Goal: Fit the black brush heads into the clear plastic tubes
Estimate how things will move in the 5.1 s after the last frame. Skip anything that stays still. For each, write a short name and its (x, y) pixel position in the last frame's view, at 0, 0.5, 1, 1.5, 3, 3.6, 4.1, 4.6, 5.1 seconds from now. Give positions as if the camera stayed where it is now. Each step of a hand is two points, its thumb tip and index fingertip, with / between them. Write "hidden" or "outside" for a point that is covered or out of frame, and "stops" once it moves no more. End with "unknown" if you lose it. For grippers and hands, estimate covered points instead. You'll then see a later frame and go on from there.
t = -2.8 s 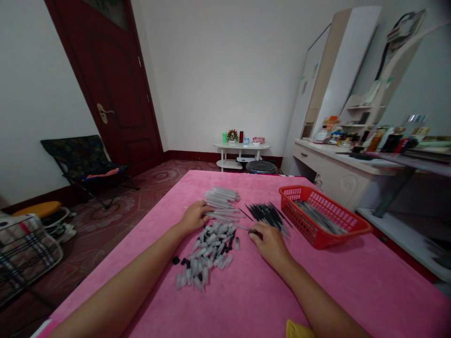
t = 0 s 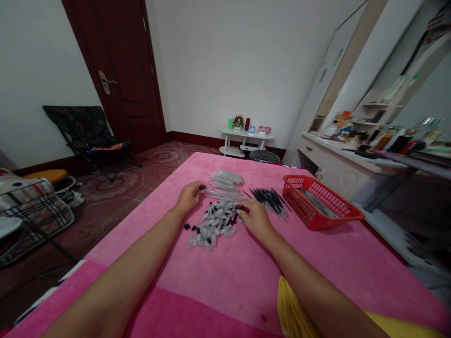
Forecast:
clear plastic tube: (211, 192) (208, 191) (207, 194) (214, 196) (224, 200) (188, 181) (197, 187) (218, 200) (224, 202)
left hand: (202, 191)/(207, 188) (200, 190)/(206, 186) (201, 191)/(205, 188) (203, 196)/(209, 193) (214, 202)/(222, 200) (188, 184)/(189, 180) (198, 188)/(199, 183) (211, 198)/(216, 195) (217, 203)/(223, 201)
right hand: (239, 211)/(235, 210) (235, 211)/(234, 207) (262, 207)/(263, 205) (249, 204)/(245, 203) (246, 204)/(241, 203) (215, 238)/(214, 236) (206, 247)/(205, 241) (231, 213)/(231, 211) (234, 213)/(239, 209)

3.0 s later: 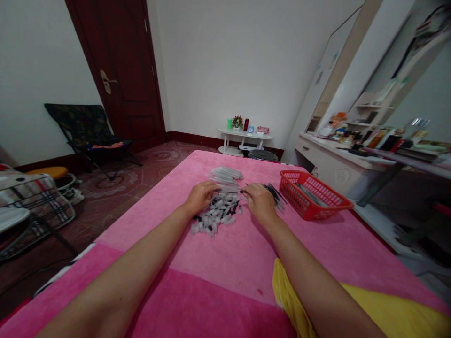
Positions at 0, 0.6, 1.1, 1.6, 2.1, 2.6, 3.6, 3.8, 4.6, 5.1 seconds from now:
clear plastic tube: (224, 191) (190, 174) (198, 179) (219, 190) (224, 192) (224, 192) (227, 194) stops
left hand: (215, 192)/(223, 190) (191, 176)/(191, 172) (200, 179)/(201, 175) (212, 188)/(217, 186) (218, 193)/(224, 191) (218, 194)/(224, 192) (222, 198)/(228, 195) (221, 196)/(227, 194) (222, 197)/(228, 194) (223, 198)/(231, 196)
right hand: (245, 193)/(240, 192) (217, 223)/(215, 220) (208, 231)/(207, 226) (231, 200)/(231, 199) (234, 200)/(238, 198) (239, 197)/(239, 193) (236, 199)/(236, 196) (237, 197)/(237, 195) (236, 199)/(235, 195) (238, 196)/(238, 205)

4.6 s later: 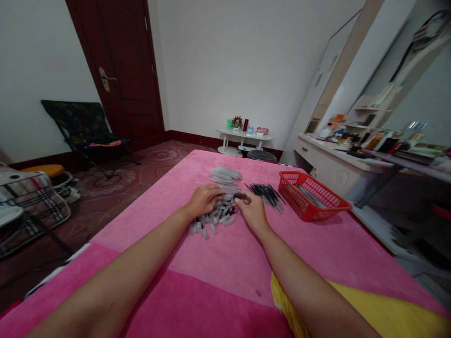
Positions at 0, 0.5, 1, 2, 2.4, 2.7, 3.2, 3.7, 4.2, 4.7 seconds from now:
clear plastic tube: (226, 195) (228, 196) (228, 195) (228, 195) (227, 196) (227, 196) (218, 187) (208, 180) stops
left hand: (221, 197)/(227, 194) (222, 199)/(229, 196) (221, 198)/(228, 196) (221, 199)/(229, 197) (221, 199)/(229, 197) (220, 199)/(229, 198) (215, 189)/(220, 186) (209, 176)/(204, 174) stops
right hand: (235, 199)/(234, 195) (236, 196)/(236, 205) (236, 198)/(236, 201) (236, 197)/(236, 203) (234, 199)/(236, 204) (235, 198)/(234, 208) (232, 205)/(231, 209) (233, 215)/(228, 210) (232, 215)/(230, 211) (230, 222)/(229, 215)

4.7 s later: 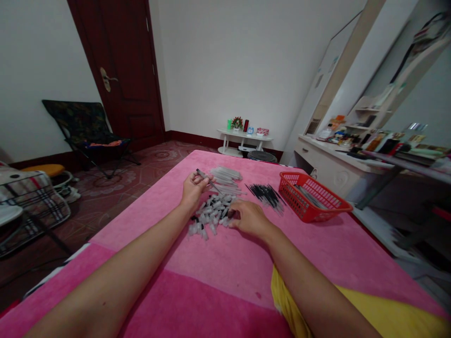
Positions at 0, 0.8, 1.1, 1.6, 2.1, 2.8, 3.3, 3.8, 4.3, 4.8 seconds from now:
clear plastic tube: (209, 180) (216, 184) (218, 185) (219, 188) (224, 188) (232, 198) (296, 176) hidden hidden hidden
clear plastic cap: (231, 223) (238, 201) (239, 201) (240, 202) (240, 204) (244, 217) hidden hidden hidden hidden
left hand: (210, 178)/(204, 176) (220, 181)/(214, 179) (222, 184)/(217, 180) (225, 186)/(220, 184) (225, 187)/(222, 183) (231, 191)/(228, 188) (202, 178)/(202, 175) (210, 189)/(212, 187) (212, 194)/(219, 190) (209, 192)/(213, 191)
right hand: (230, 223)/(229, 216) (236, 202)/(237, 198) (238, 202)/(236, 197) (240, 203)/(238, 201) (239, 205)/(240, 205) (235, 202)/(239, 210) (297, 181)/(298, 182) (288, 186)/(286, 183) (239, 209)/(238, 205) (240, 208)/(237, 205)

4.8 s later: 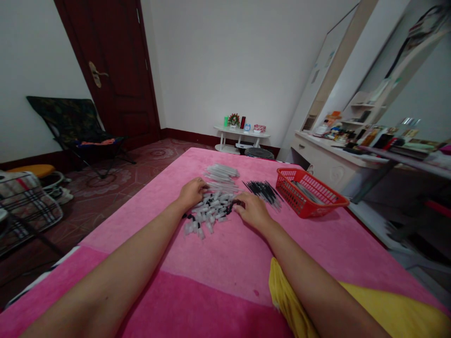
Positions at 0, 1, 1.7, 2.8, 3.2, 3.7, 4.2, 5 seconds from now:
clear plastic tube: (211, 189) (213, 185) (220, 187) (216, 185) (222, 188) (224, 190) stops
left hand: (205, 190)/(209, 189) (208, 188)/(213, 185) (209, 190)/(213, 188) (209, 187)/(215, 184) (213, 191)/(218, 189) (214, 193)/(220, 191) (215, 194)/(220, 192) (218, 194)/(223, 193)
right hand: (237, 206)/(234, 202) (263, 191)/(261, 189) (261, 191)/(258, 189) (233, 206)/(228, 205) (237, 200)/(234, 196) (237, 197)/(235, 194) (237, 198)/(235, 194) (237, 195)/(238, 201)

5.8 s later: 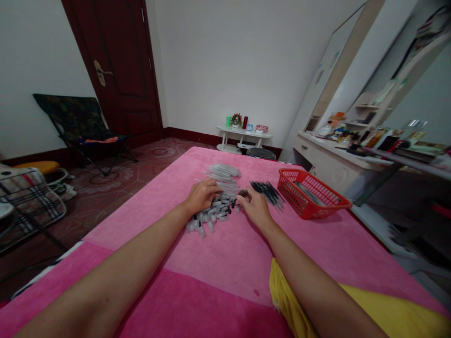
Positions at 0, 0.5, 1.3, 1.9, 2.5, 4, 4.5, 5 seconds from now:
clear plastic tube: (227, 192) (227, 191) (219, 187) (209, 172) (213, 173) (222, 183) (226, 187) (270, 170)
clear plastic cap: hidden hidden hidden (240, 197) (239, 197) (241, 195) (244, 199) (282, 181)
left hand: (219, 194)/(224, 192) (219, 194)/(224, 193) (211, 188)/(217, 185) (214, 177)/(202, 157) (218, 175)/(208, 163) (230, 186)/(221, 182) (234, 189)/(226, 184) (215, 180)/(216, 175)
right hand: (239, 195)/(239, 200) (239, 194)/(240, 204) (228, 219)/(223, 217) (240, 195)/(241, 194) (237, 196)/(238, 192) (241, 195)/(244, 194) (242, 202)/(243, 200) (276, 178)/(276, 179)

